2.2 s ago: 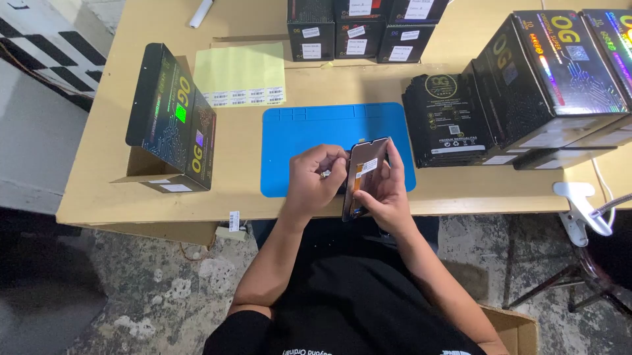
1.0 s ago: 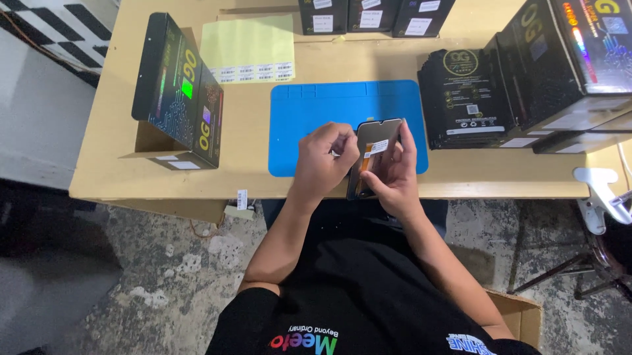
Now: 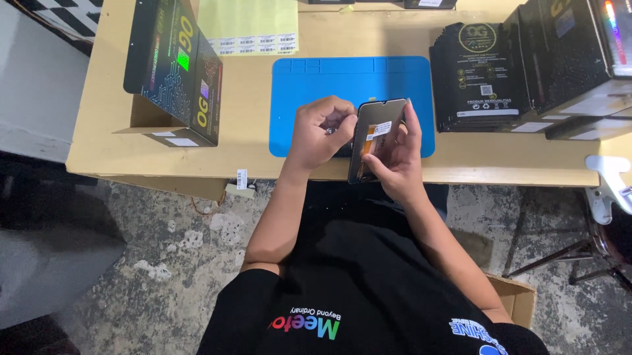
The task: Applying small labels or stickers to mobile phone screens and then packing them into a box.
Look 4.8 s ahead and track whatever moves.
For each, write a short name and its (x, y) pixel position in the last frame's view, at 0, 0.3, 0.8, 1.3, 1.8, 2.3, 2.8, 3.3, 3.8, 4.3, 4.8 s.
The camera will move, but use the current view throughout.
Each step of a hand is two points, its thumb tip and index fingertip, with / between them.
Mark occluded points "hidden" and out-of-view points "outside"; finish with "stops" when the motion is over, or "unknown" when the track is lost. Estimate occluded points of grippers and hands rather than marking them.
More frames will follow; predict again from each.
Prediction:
phone screen panel with printed protective film: (376, 139) (376, 140) (374, 142) (376, 139) (379, 143) (379, 156) (385, 151) (405, 126) (400, 121) (386, 120) (390, 126)
left hand: (356, 114)/(355, 121) (354, 116)/(358, 120) (352, 119)/(353, 124) (346, 117)/(347, 126) (353, 122)/(352, 113) (378, 159)/(378, 138) (381, 164)/(384, 162) (373, 173)/(385, 167) (356, 145)/(364, 138) (343, 149)/(343, 145) (351, 156)/(352, 150)
right hand: (364, 155)/(409, 104) (364, 156)/(413, 106) (363, 157)/(412, 109) (365, 155)/(415, 107) (366, 159)/(410, 101) (368, 185)/(398, 112) (380, 171)/(411, 105) (396, 142)/(422, 108) (427, 138)/(432, 95) (444, 122)/(443, 109) (434, 123)/(436, 118)

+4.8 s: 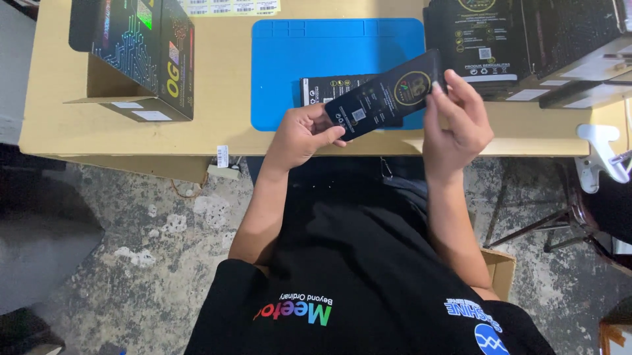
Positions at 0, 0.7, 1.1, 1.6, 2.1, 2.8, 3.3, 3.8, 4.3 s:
phone screen panel with printed protective film: (383, 96) (363, 82) (362, 85) (357, 88) (356, 86) (355, 85) (364, 85) (366, 89) (364, 100)
left hand: (341, 130)/(343, 123) (313, 105)/(305, 82) (312, 110)/(305, 80) (306, 112)/(302, 84) (306, 109)/(301, 81) (308, 106)/(302, 78) (309, 104)/(305, 77) (310, 106)/(307, 77) (310, 113)/(313, 92)
right hand: (431, 92)/(434, 86) (409, 140)/(411, 139) (410, 136)/(411, 134) (406, 130)/(407, 129) (406, 122)/(405, 123) (408, 118)/(407, 119) (416, 120)/(416, 118) (416, 125)/(418, 121) (425, 112)/(422, 110)

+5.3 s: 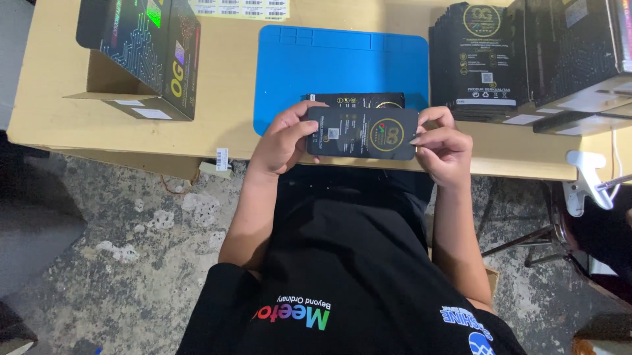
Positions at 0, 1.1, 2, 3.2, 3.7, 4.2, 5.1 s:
phone screen panel with printed protective film: (362, 133) (373, 137) (377, 141) (384, 140) (384, 138) (373, 120) (353, 87)
left hand: (315, 124)/(331, 108) (321, 124)/(336, 115) (323, 128)/(340, 120) (331, 133)/(343, 122) (331, 133)/(343, 118) (325, 125)/(337, 111) (326, 126)/(323, 105)
right hand: (417, 148)/(416, 142) (430, 126)/(426, 130) (440, 121)/(440, 128) (450, 140)/(447, 144) (446, 138)/(447, 145) (452, 134)/(448, 139) (349, 161)/(346, 117)

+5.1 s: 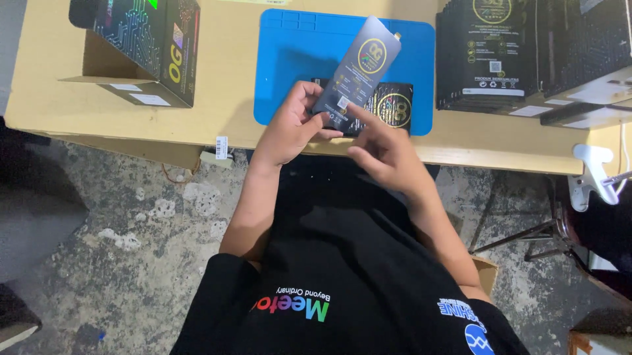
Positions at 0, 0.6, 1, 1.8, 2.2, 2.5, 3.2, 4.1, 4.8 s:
phone screen panel with printed protective film: (357, 75) (361, 78) (355, 60) (380, 63) (392, 75) (397, 80) (396, 79) (404, 88) (394, 79)
left hand: (329, 115)/(326, 94) (328, 118)/(325, 101) (327, 110)/(320, 81) (349, 112)/(340, 64) (354, 123)/(351, 70) (356, 129)/(359, 81) (354, 127)/(358, 86) (364, 128)/(373, 91) (356, 122)/(359, 88)
right hand: (351, 151)/(350, 106) (383, 107)/(389, 62) (386, 101)/(389, 65) (362, 114)/(362, 93) (374, 115)/(366, 107) (384, 110)/(370, 112) (402, 106)/(380, 87) (410, 96)/(385, 89) (390, 104)/(390, 83)

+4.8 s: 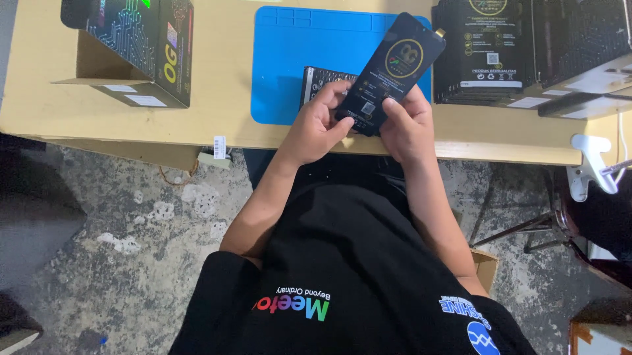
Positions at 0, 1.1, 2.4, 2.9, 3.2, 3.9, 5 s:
phone screen panel with printed protective film: (390, 74) (375, 87) (388, 91) (386, 91) (369, 105) (356, 115) (352, 70)
left hand: (354, 118)/(355, 84) (333, 95)/(345, 105) (359, 122)/(366, 111) (362, 121)/(368, 113) (352, 103)/(357, 76) (337, 89)/(352, 79) (334, 119)/(346, 64)
right hand: (387, 100)/(386, 79) (368, 114)/(365, 96) (410, 87)/(392, 70) (417, 82)/(390, 59) (379, 110)/(375, 91) (367, 117)/(362, 99) (377, 140)/(415, 65)

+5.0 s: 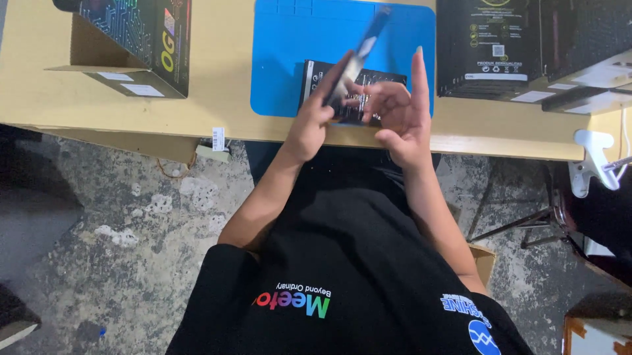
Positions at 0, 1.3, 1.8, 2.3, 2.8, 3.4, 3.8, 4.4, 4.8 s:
phone screen panel with printed protective film: (355, 61) (322, 50) (329, 54) (328, 51) (341, 57) (344, 64) (343, 65) (342, 66) (340, 70)
small white barcode sticker: (218, 139) (218, 139) (216, 140) (223, 116) (361, 52) (341, 72) (337, 74) (335, 77) (333, 79)
left hand: (336, 112)/(349, 56) (321, 124)/(322, 47) (322, 123)/(314, 46) (334, 123)/(314, 46) (334, 123)/(318, 61) (335, 124)/(331, 66) (338, 122)/(327, 68) (330, 122)/(329, 72) (328, 131)/(320, 75)
right hand: (380, 134)/(420, 57) (295, 208)/(275, 189) (207, 167)/(210, 141) (250, 161)/(212, 131) (363, 49)/(382, 64) (327, 68)/(364, 80) (325, 69)/(360, 82) (317, 75)/(370, 78) (337, 60)/(395, 33)

